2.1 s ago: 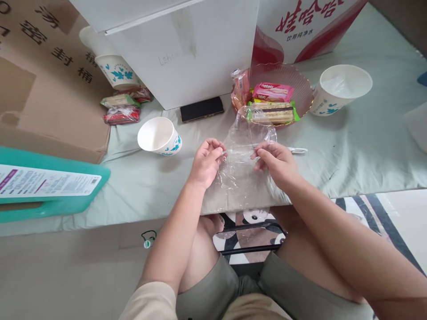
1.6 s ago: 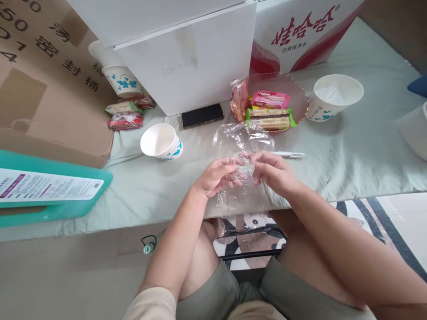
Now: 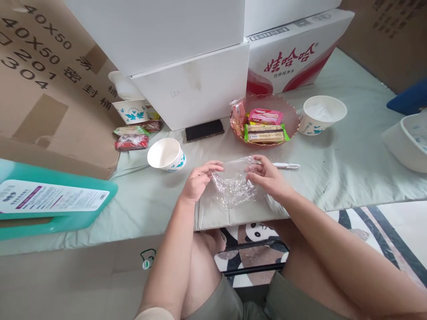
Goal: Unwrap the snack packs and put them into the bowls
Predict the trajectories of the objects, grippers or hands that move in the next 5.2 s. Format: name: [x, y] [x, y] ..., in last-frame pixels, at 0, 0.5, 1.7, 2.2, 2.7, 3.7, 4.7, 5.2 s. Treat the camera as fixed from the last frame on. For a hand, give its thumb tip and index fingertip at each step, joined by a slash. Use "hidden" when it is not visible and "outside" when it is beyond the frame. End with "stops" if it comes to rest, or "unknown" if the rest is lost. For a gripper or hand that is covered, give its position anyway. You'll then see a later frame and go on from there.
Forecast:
clear plastic wrap: [234, 180] [238, 173] [248, 171] [326, 78] hidden hidden hidden hidden
left hand: [213, 178]/[220, 169] [233, 174]/[231, 168] [246, 172]/[241, 164] [314, 81]/[325, 79] [320, 117]/[319, 127] [159, 167]/[147, 183] unknown
right hand: [246, 174]/[250, 157] [245, 172]/[249, 171] [243, 178]/[247, 178] [250, 163]/[249, 157] [255, 157]/[251, 155] [207, 175]/[218, 183] [217, 130]/[221, 126] [306, 132]/[308, 127]

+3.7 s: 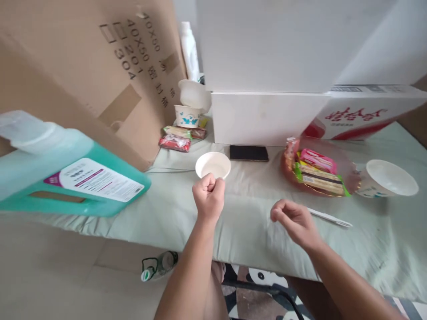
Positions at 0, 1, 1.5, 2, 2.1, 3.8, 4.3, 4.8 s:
paper bowl with blue leaf print: [188, 116] [188, 116] [188, 116] [188, 116] [188, 116] outside hidden hidden
right hand: [269, 207]/[274, 218] [293, 165]/[299, 163] [377, 193]/[380, 188] [280, 161]/[279, 153] [220, 141]/[218, 133] outside unknown

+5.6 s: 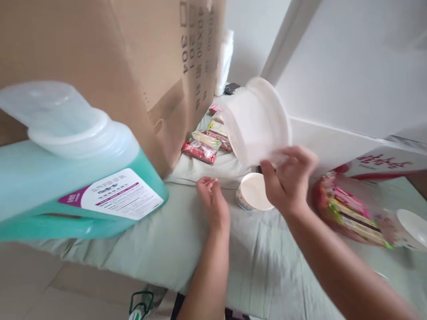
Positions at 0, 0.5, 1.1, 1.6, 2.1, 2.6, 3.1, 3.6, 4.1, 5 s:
white plastic bowl: [257, 123] outside outside outside outside outside outside stops
left hand: [216, 181]/[211, 182] [422, 273]/[425, 235] outside outside outside outside outside outside [424, 268]/[403, 254] [276, 214]/[278, 240]
right hand: [270, 160]/[275, 137] outside outside outside outside unknown

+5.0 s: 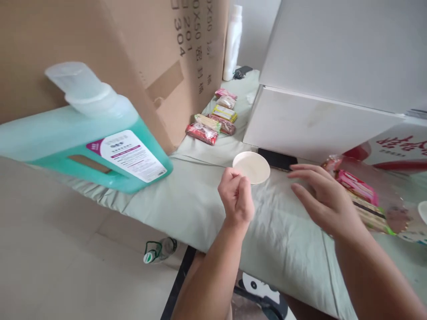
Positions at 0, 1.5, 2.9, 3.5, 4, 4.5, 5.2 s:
paper bowl with blue leaf print: [252, 168] outside hidden hidden hidden hidden hidden
pink and yellow snack packs: [225, 94] [225, 94] [225, 94] [225, 94] [225, 94] [227, 96] [218, 111]
left hand: [245, 178]/[243, 199] outside outside [261, 175]/[250, 191] [241, 175]/[233, 192] [263, 209]/[259, 216] [224, 161]/[214, 175]
right hand: [292, 182]/[285, 178] outside [420, 255]/outside [274, 183]/[272, 181] [218, 101]/[221, 91] [216, 107]/[221, 102] [215, 114]/[220, 102]

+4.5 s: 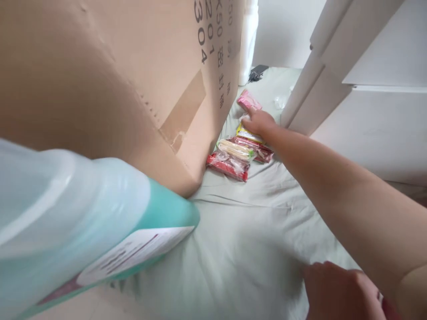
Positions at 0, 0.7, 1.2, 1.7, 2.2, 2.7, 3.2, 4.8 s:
pink and yellow snack packs: [249, 102] [241, 122] [246, 117] [325, 101] outside outside outside hidden
clear plastic wrap: hidden hidden hidden [341, 90] outside outside outside hidden
left hand: [368, 285]/[373, 309] [297, 217]/[285, 245] [277, 204]/[264, 223] [303, 210]/[284, 230] outside outside outside unknown
right hand: [243, 119]/[246, 111] [249, 130]/[252, 113] [247, 134]/[252, 117] [325, 137]/[343, 87] outside outside outside unknown

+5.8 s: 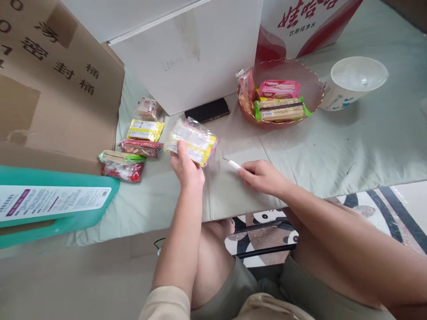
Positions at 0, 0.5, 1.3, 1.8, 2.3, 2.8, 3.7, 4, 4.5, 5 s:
pink and yellow snack packs: [193, 141] [234, 154] [238, 159] [238, 159] [238, 160] [239, 154] [290, 70] stops
clear plastic wrap: [193, 140] [233, 152] [226, 160] [223, 161] [224, 174] [218, 166] [225, 169] [229, 172] [242, 175] [242, 171]
white utility knife: [235, 165] [280, 150] stops
left hand: [180, 137]/[183, 136] [231, 151]/[210, 137] [198, 151]/[191, 144] [194, 150]/[190, 146] [224, 174]/[215, 183] [220, 170]/[219, 165] [202, 161]/[203, 162] [201, 174]/[211, 176] [196, 148]/[208, 147] [192, 146]/[197, 149]
right hand: [237, 169]/[248, 181] [255, 157]/[250, 138] [280, 149]/[277, 138] [258, 181]/[253, 182] [246, 172]/[239, 160] [239, 170]/[236, 142] [294, 110]/[301, 97] [257, 150]/[258, 134] [268, 139]/[271, 144] [287, 129]/[277, 138]

